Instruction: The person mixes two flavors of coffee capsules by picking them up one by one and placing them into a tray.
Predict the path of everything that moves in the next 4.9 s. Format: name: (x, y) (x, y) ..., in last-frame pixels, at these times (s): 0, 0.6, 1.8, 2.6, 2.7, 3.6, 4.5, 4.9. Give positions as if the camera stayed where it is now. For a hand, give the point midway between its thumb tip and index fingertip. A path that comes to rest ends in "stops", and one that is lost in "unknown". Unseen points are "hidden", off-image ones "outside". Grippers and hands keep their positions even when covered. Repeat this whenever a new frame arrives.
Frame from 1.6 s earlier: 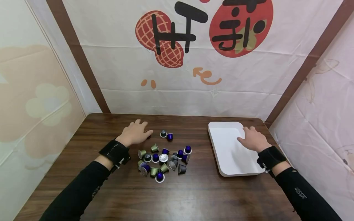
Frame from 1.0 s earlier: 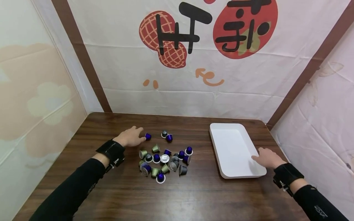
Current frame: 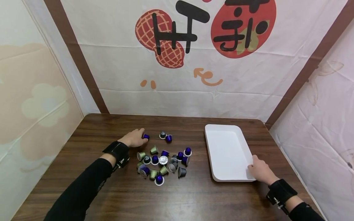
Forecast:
white rectangular tray: (230, 153) (225, 160) (220, 163) stops
blue coffee capsule: (145, 137) (146, 138) (192, 151) (210, 177) stops
green coffee capsule: (141, 156) (141, 156) (141, 156) (141, 156) (141, 156) (142, 155) (150, 148) (172, 154)
left hand: (139, 134) (141, 137) (187, 154) (204, 177) (204, 175) (136, 153) (145, 148) (167, 156)
right hand: (245, 161) (240, 168) (235, 173) stops

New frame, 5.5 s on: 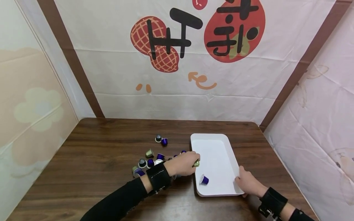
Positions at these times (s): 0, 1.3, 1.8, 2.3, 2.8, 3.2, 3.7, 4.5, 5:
green coffee capsule: (196, 163) (204, 171) stops
blue coffee capsule: (164, 142) (164, 142) (167, 142) (169, 141) (171, 141) (190, 141) (207, 147) (230, 178) (230, 178)
left hand: (190, 165) (202, 158) (165, 136) (161, 143) (166, 141) (182, 144) (200, 150) (214, 165) (180, 140)

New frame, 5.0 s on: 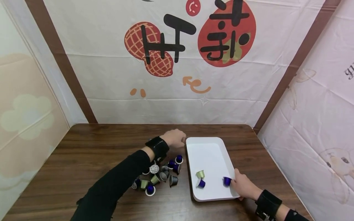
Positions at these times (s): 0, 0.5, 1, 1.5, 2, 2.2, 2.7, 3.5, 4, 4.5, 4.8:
gray coffee capsule: (152, 143) (152, 144) (152, 144) (153, 143) (171, 140) (180, 145) (205, 160) (215, 192) stops
left hand: (176, 144) (149, 140) (146, 141) (147, 139) (163, 143) (173, 147) (198, 163) (199, 162) (161, 152) (144, 156) (143, 155)

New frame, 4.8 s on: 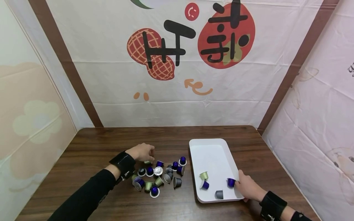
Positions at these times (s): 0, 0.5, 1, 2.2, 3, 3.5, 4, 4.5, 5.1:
green coffee capsule: (148, 161) (150, 160) (163, 151) (208, 163) (207, 169) stops
blue coffee capsule: (183, 161) (183, 161) (183, 161) (183, 161) (183, 161) (183, 161) (183, 161) (182, 153) (204, 156)
left hand: (147, 157) (144, 160) (158, 152) (201, 165) (172, 155) (179, 160) (176, 160) (175, 153) (198, 157)

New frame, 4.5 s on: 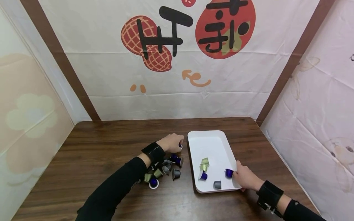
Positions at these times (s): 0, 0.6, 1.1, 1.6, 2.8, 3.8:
blue coffee capsule: (180, 146) (202, 149) (216, 169) stops
gray coffee capsule: (168, 162) hidden hidden hidden (170, 162) (180, 149)
left hand: (173, 147) (196, 150) (209, 157) (185, 145) (162, 161) (173, 148)

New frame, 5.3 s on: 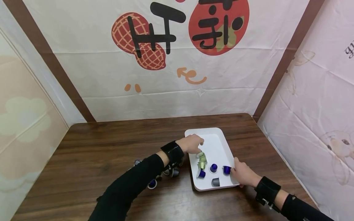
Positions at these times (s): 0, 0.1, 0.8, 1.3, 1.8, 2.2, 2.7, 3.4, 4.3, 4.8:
blue coffee capsule: (172, 156) (172, 156) (172, 156) (173, 157) (174, 151) (190, 151) (209, 156) (209, 160) stops
left hand: (193, 148) (191, 146) (170, 156) (169, 157) (169, 152) (185, 152) (201, 156) (202, 152) (174, 157) (174, 162)

